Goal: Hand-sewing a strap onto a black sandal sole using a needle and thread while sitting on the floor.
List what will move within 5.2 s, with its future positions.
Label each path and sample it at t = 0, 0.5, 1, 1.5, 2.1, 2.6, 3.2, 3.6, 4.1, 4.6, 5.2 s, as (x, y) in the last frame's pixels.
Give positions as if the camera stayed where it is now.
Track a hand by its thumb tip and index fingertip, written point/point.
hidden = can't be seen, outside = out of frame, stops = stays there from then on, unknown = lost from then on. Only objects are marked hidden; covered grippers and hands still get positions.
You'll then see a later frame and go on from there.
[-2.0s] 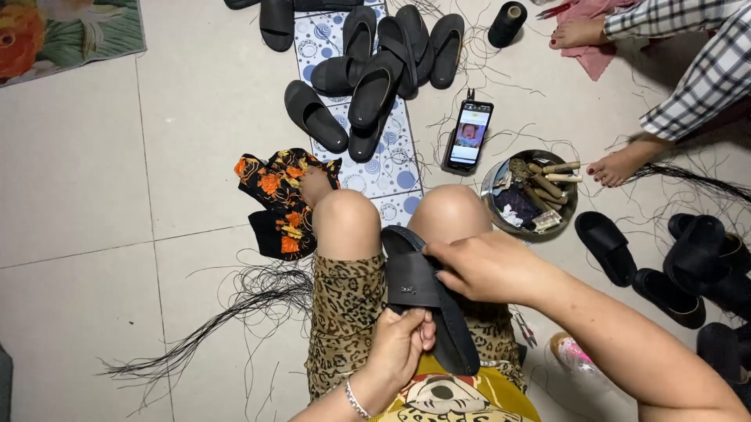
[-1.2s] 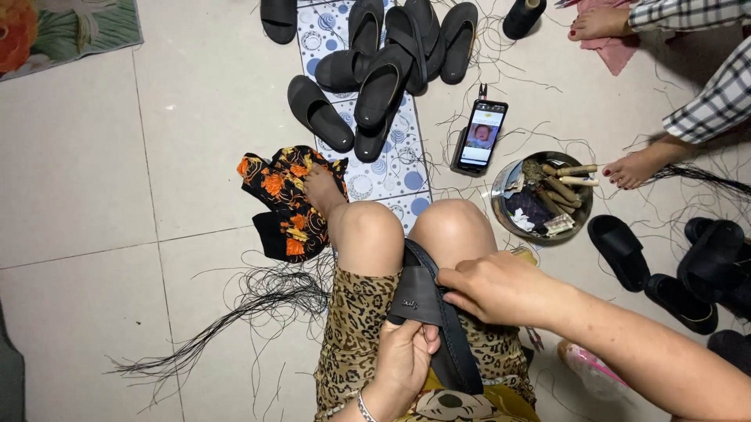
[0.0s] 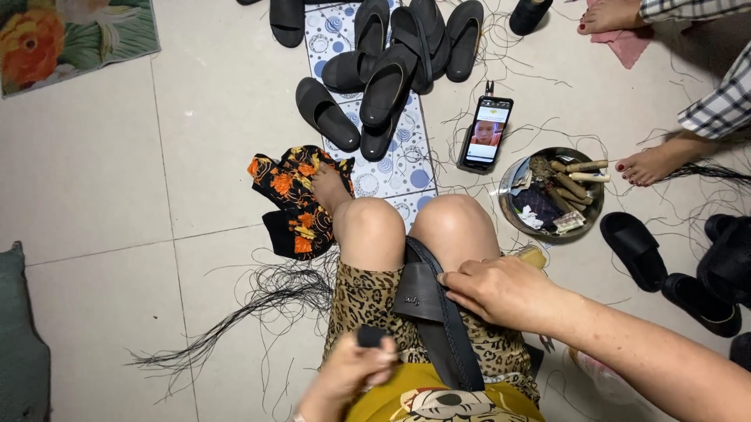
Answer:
wooden-handled sewing awl: hidden hidden hidden hidden (491, 284) (529, 298) (518, 305) (511, 310) (502, 317) (487, 301) (528, 292)
black sewing thread strand: hidden hidden hidden hidden hidden (479, 284) (486, 271) (488, 277) (490, 286) (486, 234) (480, 269)
left hand: (395, 356)/(390, 364) (404, 335)/(398, 321) (394, 360)/(400, 357) (441, 308)/(442, 309) (441, 317)/(440, 328) (394, 335)/(397, 329) (328, 314)/(330, 313) (350, 316)/(355, 297) (408, 332)/(395, 300) (413, 340)/(387, 361) (365, 325)/(380, 328)
right hand: (450, 296)/(450, 283) (464, 296)/(462, 278) (463, 302)/(467, 288) (469, 300)/(479, 291) (496, 313)/(472, 287) (502, 309)/(495, 287) (557, 244)/(549, 239) (699, 214)/(693, 224) (480, 320)/(470, 314) (492, 245)/(494, 277) (517, 250)/(513, 255)

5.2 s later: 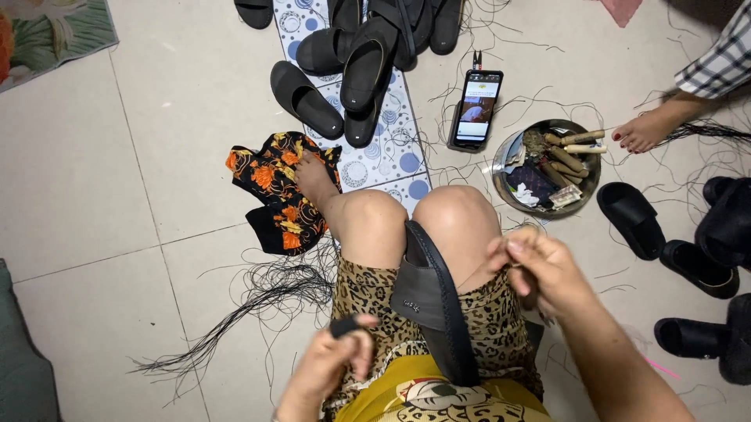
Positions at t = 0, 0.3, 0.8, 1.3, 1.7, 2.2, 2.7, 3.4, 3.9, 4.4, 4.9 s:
wooden-handled sewing awl: (524, 288) (565, 262) (476, 289) hidden hidden hidden hidden (523, 300) (474, 290) hidden hidden
black sewing thread strand: (473, 274) (479, 263) (479, 263) (479, 263) (486, 260) hidden hidden (486, 278) (477, 270) hidden hidden
left hand: (358, 336)/(375, 336) (325, 301)/(289, 271) (443, 320)/(424, 265) (446, 316)/(431, 267) (396, 328)/(390, 314) (384, 392)/(387, 386) (434, 319)/(427, 325) (375, 322)/(380, 324) (448, 349)/(416, 274) (450, 338)/(416, 268) (385, 367)/(393, 362)
right hand: (512, 245)/(508, 251) (556, 252)/(551, 213) (489, 310)/(455, 288) (488, 298)/(466, 294) (486, 299)/(467, 296) (478, 298)/(463, 296) (467, 293)/(456, 287) (527, 312)/(517, 291) (499, 306)/(483, 292) (451, 306)/(446, 283) (466, 296)/(458, 289)

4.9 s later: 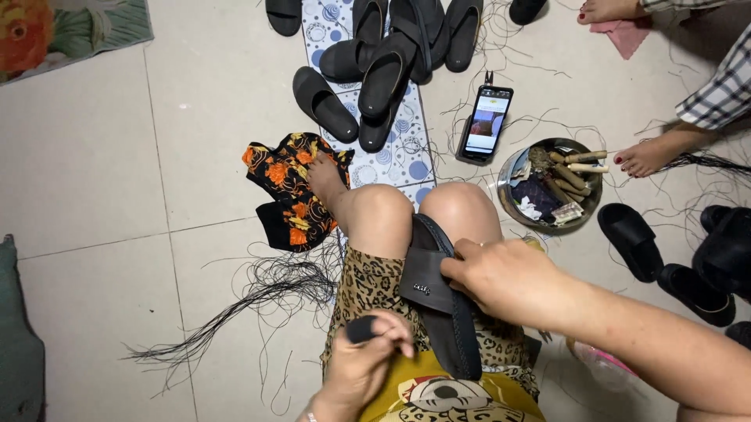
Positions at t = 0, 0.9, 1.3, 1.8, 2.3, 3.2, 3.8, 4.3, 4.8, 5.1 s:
wooden-handled sewing awl: hidden (523, 277) hidden hidden hidden (487, 287) (522, 290) (481, 283) hidden hidden
black sewing thread strand: hidden (475, 272) (475, 271) (473, 277) (476, 257) (482, 216) (470, 235) (470, 235) (470, 235) (436, 271)
left hand: (392, 340)/(399, 336) (408, 319)/(412, 320) (390, 315)/(395, 314) (366, 307)/(374, 311) (309, 299)/(292, 274) (419, 348)/(391, 368) (382, 299)/(353, 252) (453, 323)/(439, 245) (458, 319)/(434, 245) (459, 314)/(430, 245)
right hand: (472, 281)/(464, 275) (498, 285)/(493, 287) (490, 306)/(485, 285) (484, 284)/(476, 264) outside (500, 231)/(493, 259) (524, 275)/(502, 252) (520, 300)/(469, 280) (498, 292)/(472, 281) (458, 284)/(453, 264)

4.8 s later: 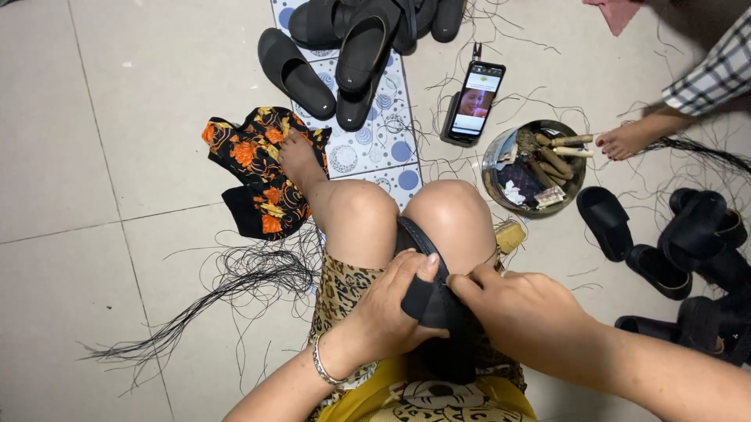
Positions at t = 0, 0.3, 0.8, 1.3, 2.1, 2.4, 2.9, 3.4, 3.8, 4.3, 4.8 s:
black sewing thread strand: (489, 257) (450, 304) (379, 388) hidden hidden hidden hidden hidden hidden hidden hidden
left hand: (455, 334)/(432, 261) (460, 337)/(431, 266) (372, 375)/(375, 371) (434, 313)/(423, 314) (441, 316)/(437, 319) (435, 352)/(432, 350) (365, 323)/(350, 292) (389, 364)/(388, 370) (433, 311)/(428, 310) (438, 317)/(435, 326) (439, 327)/(436, 330)
right hand: (496, 305)/(469, 294) (456, 298)/(449, 275) (459, 295)/(435, 256) (457, 289)/(450, 270) (466, 305)/(466, 284) (479, 303)/(464, 281) (469, 301)/(458, 278) (466, 300)/(461, 282) (464, 297)/(462, 285) (472, 304)/(462, 281) (482, 304)/(465, 281)

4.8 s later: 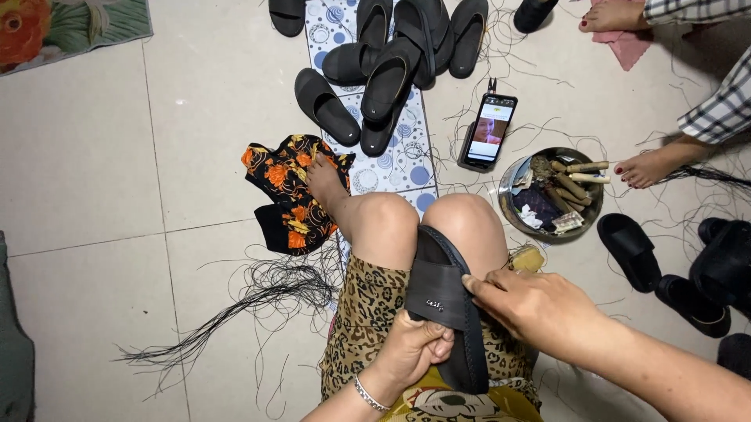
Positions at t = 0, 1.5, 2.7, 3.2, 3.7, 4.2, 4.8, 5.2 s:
black slide sandal with silver logo: (447, 309) (444, 303) (447, 309) (446, 310) (447, 309) (440, 305) (447, 294) (448, 293)
left hand: (446, 324)/(444, 328) (408, 329)/(399, 315) (448, 305)/(443, 303) (448, 305)/(440, 305) (447, 341)/(444, 347) (361, 284)/(362, 270) (441, 263)/(430, 278) (435, 265)/(432, 277)
right hand: (488, 304)/(472, 282) (476, 297)/(470, 277) (475, 295)/(476, 279) (475, 299)/(475, 284) (485, 302)/(473, 279) (475, 296)/(473, 281) (454, 349)/(442, 332) (423, 303)/(415, 335)

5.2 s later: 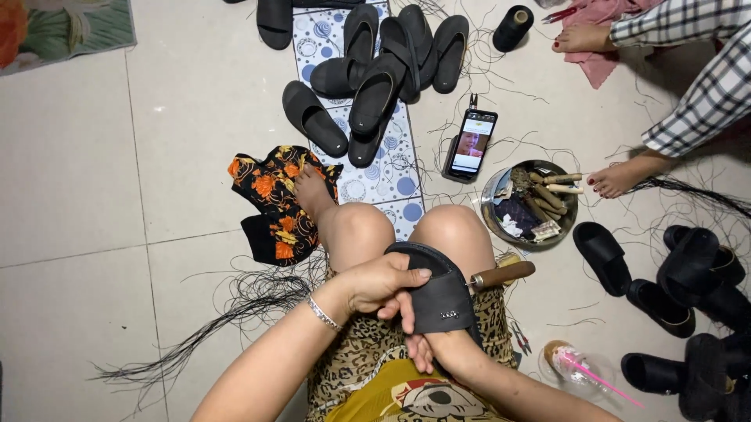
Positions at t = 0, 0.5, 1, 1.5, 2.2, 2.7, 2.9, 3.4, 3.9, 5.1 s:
black slide sandal with silver logo: (439, 302) (435, 299) (441, 294) (442, 289) (438, 292) (438, 293) (435, 284) (436, 289) (433, 295) (435, 296)
wooden-handled sewing awl: (501, 275) (501, 275) (501, 275) (501, 275) (487, 269) (481, 278) hidden hidden hidden hidden
black sewing thread strand: hidden (337, 255) hidden hidden (362, 252) (334, 233) (340, 234) (343, 242) hidden hidden
left hand: (426, 276)/(423, 287) (263, 227)/(266, 216) (429, 263)/(413, 286) (430, 265)/(433, 283) (175, 229)/(166, 216) (390, 276)/(386, 275) (415, 266)/(422, 261) (425, 258)/(409, 263) (422, 266)/(466, 261) (429, 266)/(466, 240)
right hand: (414, 313)/(407, 344) (489, 329)/(472, 324) (426, 316)/(406, 342) (421, 308)/(402, 340) (484, 279)/(476, 259) (478, 287)/(470, 271) (474, 286)/(468, 271) (472, 287)/(467, 273) (474, 297)/(466, 282) (479, 296)/(467, 288)

